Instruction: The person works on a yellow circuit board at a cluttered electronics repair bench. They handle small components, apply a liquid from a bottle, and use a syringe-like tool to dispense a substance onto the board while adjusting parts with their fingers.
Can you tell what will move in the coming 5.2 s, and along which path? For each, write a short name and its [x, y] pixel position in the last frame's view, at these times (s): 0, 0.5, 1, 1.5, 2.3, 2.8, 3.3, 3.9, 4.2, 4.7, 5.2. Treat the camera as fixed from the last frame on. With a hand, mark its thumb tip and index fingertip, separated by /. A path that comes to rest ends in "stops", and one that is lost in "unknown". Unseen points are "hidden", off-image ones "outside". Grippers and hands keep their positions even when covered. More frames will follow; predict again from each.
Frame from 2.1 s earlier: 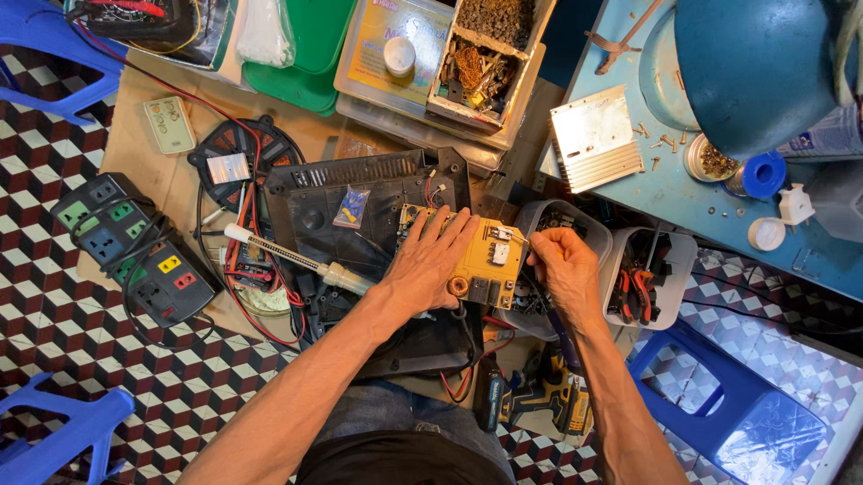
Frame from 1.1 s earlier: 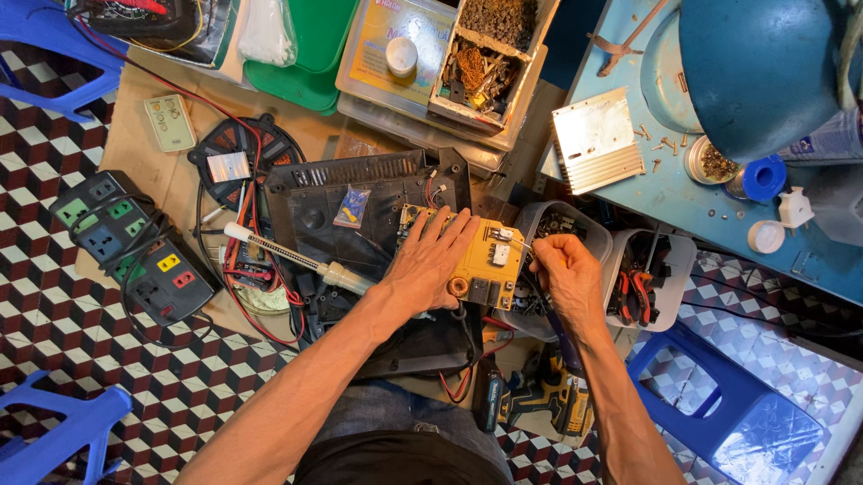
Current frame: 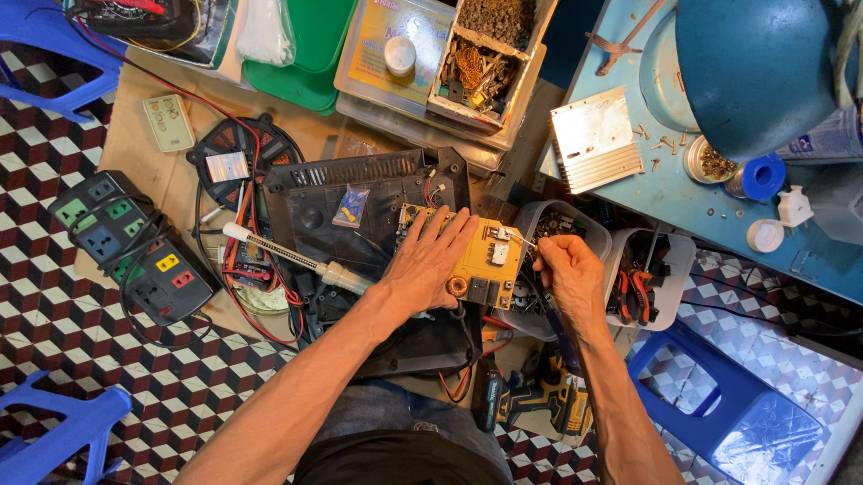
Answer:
right hand: [543, 241]/[540, 248] [534, 244]/[531, 251] [547, 250]/[544, 255] [540, 261]/[536, 251] [541, 256]/[538, 247] stops

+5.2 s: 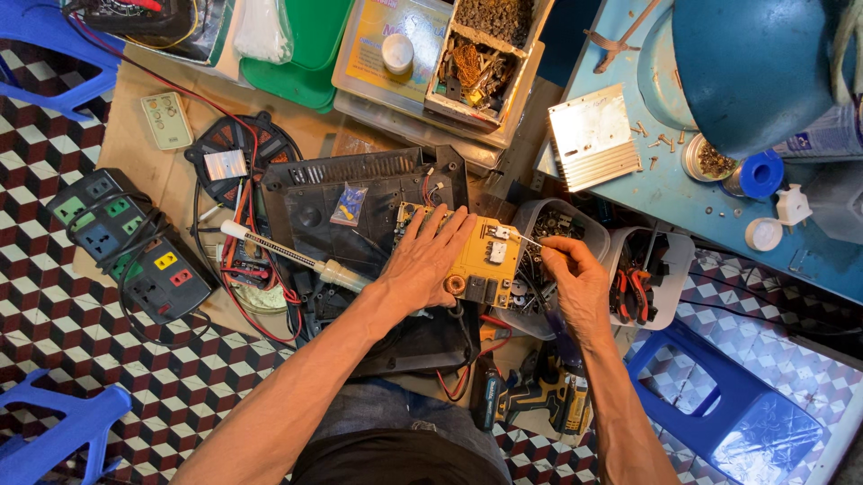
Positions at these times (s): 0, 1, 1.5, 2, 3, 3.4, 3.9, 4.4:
yellow circuit board: [458, 253] [460, 253] [461, 254] [453, 262] [440, 267] stops
small yellow-handled screwdriver: [542, 247] [538, 247] [540, 248] [615, 280] [458, 145] [412, 140] [640, 249] [625, 234]
left hand: [450, 310]/[469, 216] [450, 308]/[471, 215] [451, 309]/[472, 216] [448, 314]/[466, 222] [333, 342]/[340, 274] [305, 298]/[318, 287] [330, 296]/[349, 287] [339, 363]/[347, 338]
right hand: [546, 254]/[543, 243] [543, 253]/[541, 243] [545, 254]/[543, 243] [627, 284]/[612, 267] [461, 156]/[462, 142] [407, 147]/[412, 139] [627, 262]/[633, 255] [623, 254]/[620, 242]

